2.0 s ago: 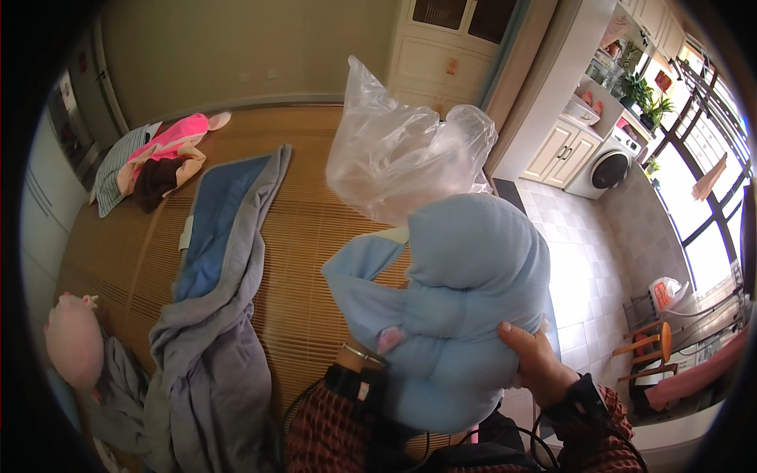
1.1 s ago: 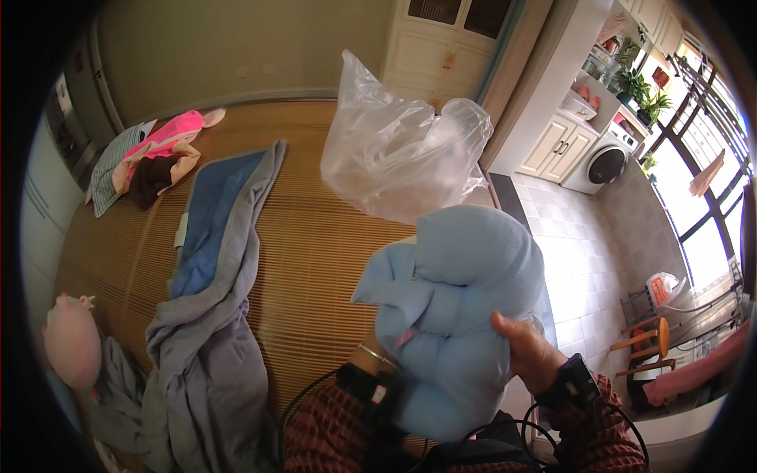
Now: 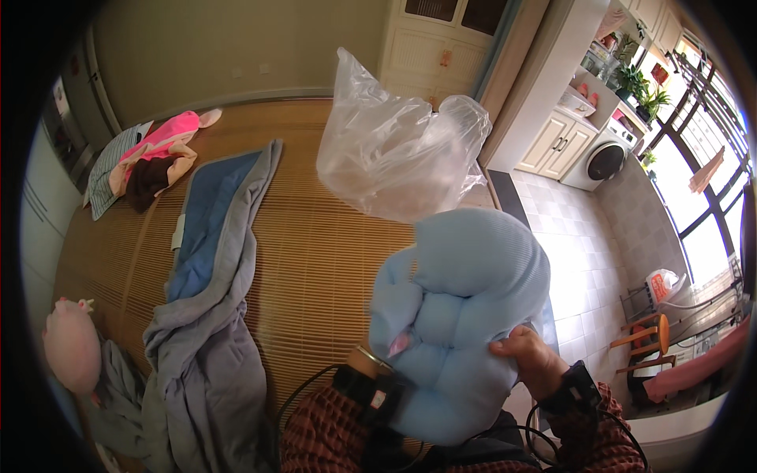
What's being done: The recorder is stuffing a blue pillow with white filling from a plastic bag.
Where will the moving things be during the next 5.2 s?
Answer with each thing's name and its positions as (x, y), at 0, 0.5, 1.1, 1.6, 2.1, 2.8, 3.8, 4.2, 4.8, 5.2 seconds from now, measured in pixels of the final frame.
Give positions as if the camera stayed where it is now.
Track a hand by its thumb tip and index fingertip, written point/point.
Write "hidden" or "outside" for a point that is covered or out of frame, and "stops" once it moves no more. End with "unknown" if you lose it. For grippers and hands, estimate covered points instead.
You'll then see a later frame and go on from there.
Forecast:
light blue pillow: (457, 322) (441, 305) (440, 309) (442, 312) (432, 304) (431, 302) (420, 302) stops
left hand: (413, 289)/(415, 271) (406, 288)/(411, 276) (415, 293)/(418, 285) (416, 294)/(423, 283) (368, 266)/(377, 262) (444, 337)/(430, 320) (439, 344)/(438, 339) (446, 345)/(446, 339) (445, 348)/(443, 344) (452, 363)/(447, 340)
right hand: (490, 345)/(468, 335) (495, 318)/(492, 302) (474, 313)/(466, 298) (476, 343)/(462, 324) (474, 293)/(461, 289) (466, 355)/(463, 330) (454, 350)/(442, 333) (468, 356)/(453, 347) (475, 340)/(466, 333) (491, 322)/(478, 316)

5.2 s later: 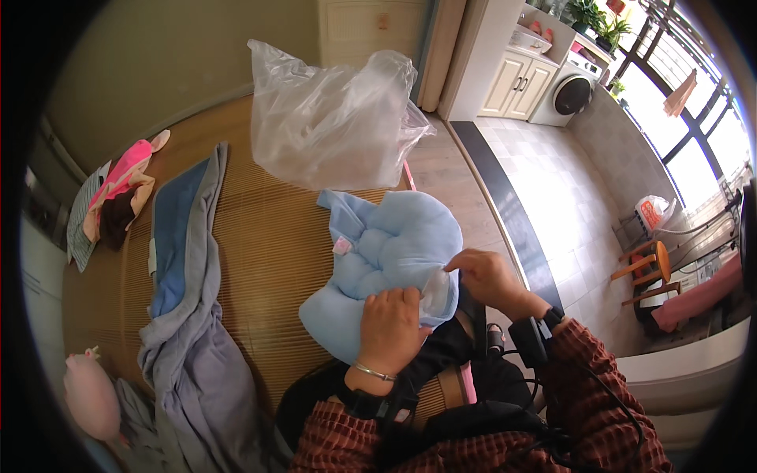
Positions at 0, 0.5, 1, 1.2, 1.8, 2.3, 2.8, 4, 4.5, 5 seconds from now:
light blue pillow: (384, 267) (373, 263) (365, 292) (369, 308) (363, 292) (393, 354) (385, 355) (380, 367) stops
left hand: (428, 326)/(414, 302) (370, 318)/(371, 314) (282, 275)/(283, 264) (310, 310)/(294, 272) (297, 320)/(277, 278) (362, 378)/(349, 335) (358, 328)/(354, 330) (324, 351)/(328, 336) (325, 342)/(327, 324) (326, 333)/(327, 326)
right hand: (463, 275)/(447, 271) (440, 258)/(429, 248) (427, 235)/(428, 233) (427, 250)/(429, 249) (446, 289)/(437, 255) (465, 346)/(455, 332) (408, 417)/(403, 388) (352, 342)/(349, 335) (340, 334)/(337, 331) (349, 334)/(344, 328)

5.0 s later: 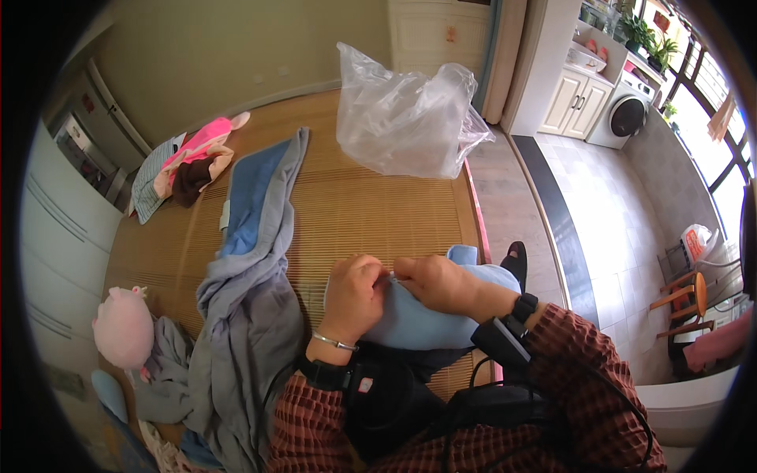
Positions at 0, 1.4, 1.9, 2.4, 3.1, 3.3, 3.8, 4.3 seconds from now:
light blue pillow: (421, 315) (421, 295) (415, 289) (412, 287) (414, 292) (414, 292) (418, 283) (417, 283)
left hand: (385, 281)/(387, 274) (395, 253)/(401, 247) (379, 268)/(381, 268) (395, 312)/(404, 310) (397, 319)/(396, 314) (394, 317)/(392, 315) (408, 300)/(409, 295) (407, 300)/(411, 294)
right hand: (404, 282)/(401, 277) (416, 262)/(417, 260) (431, 319)/(426, 309) (428, 274)/(427, 264) (419, 287)/(421, 282) (421, 290)/(423, 283) (422, 298)/(423, 290) (424, 304)/(422, 294)

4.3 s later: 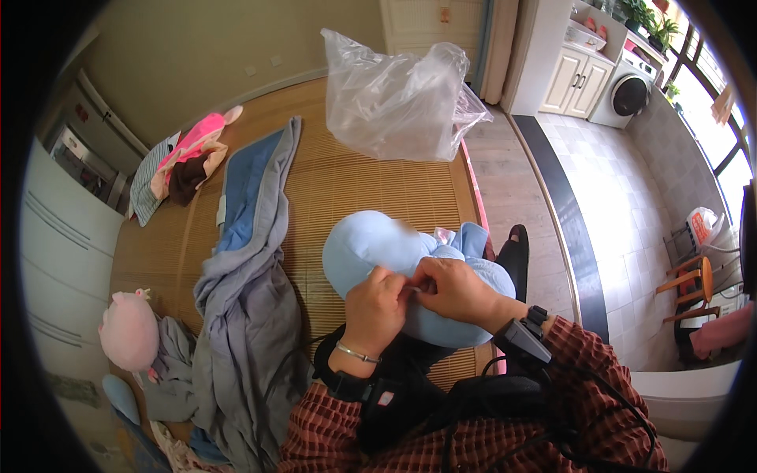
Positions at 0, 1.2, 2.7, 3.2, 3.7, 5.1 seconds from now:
left hand: (402, 289)/(405, 284) (368, 270)/(368, 266) (371, 263)/(372, 252) (363, 253)/(364, 248) (381, 259)/(383, 251) (393, 257)/(393, 254)
right hand: (419, 294)/(417, 283) (418, 292)/(407, 287) (380, 257)/(380, 252) (386, 263)/(390, 260) (391, 257)/(393, 255) (401, 259)/(404, 256)

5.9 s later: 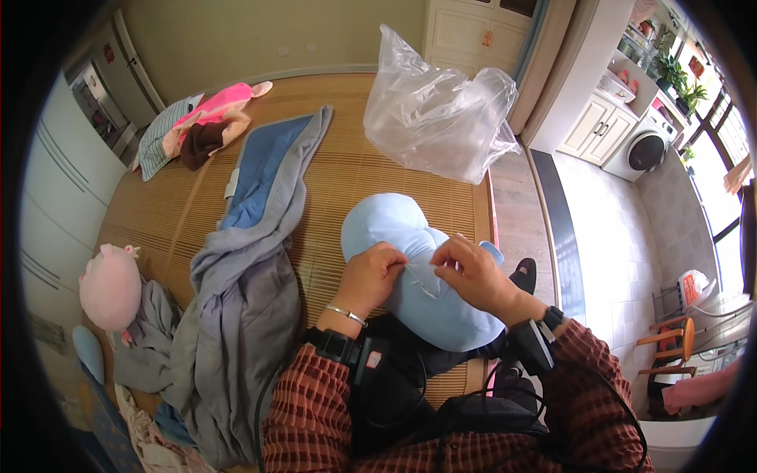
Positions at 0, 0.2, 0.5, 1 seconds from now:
right hand: (437, 279)/(437, 271) (443, 307)/(438, 292) (438, 310)/(435, 291) (425, 289)/(425, 285)

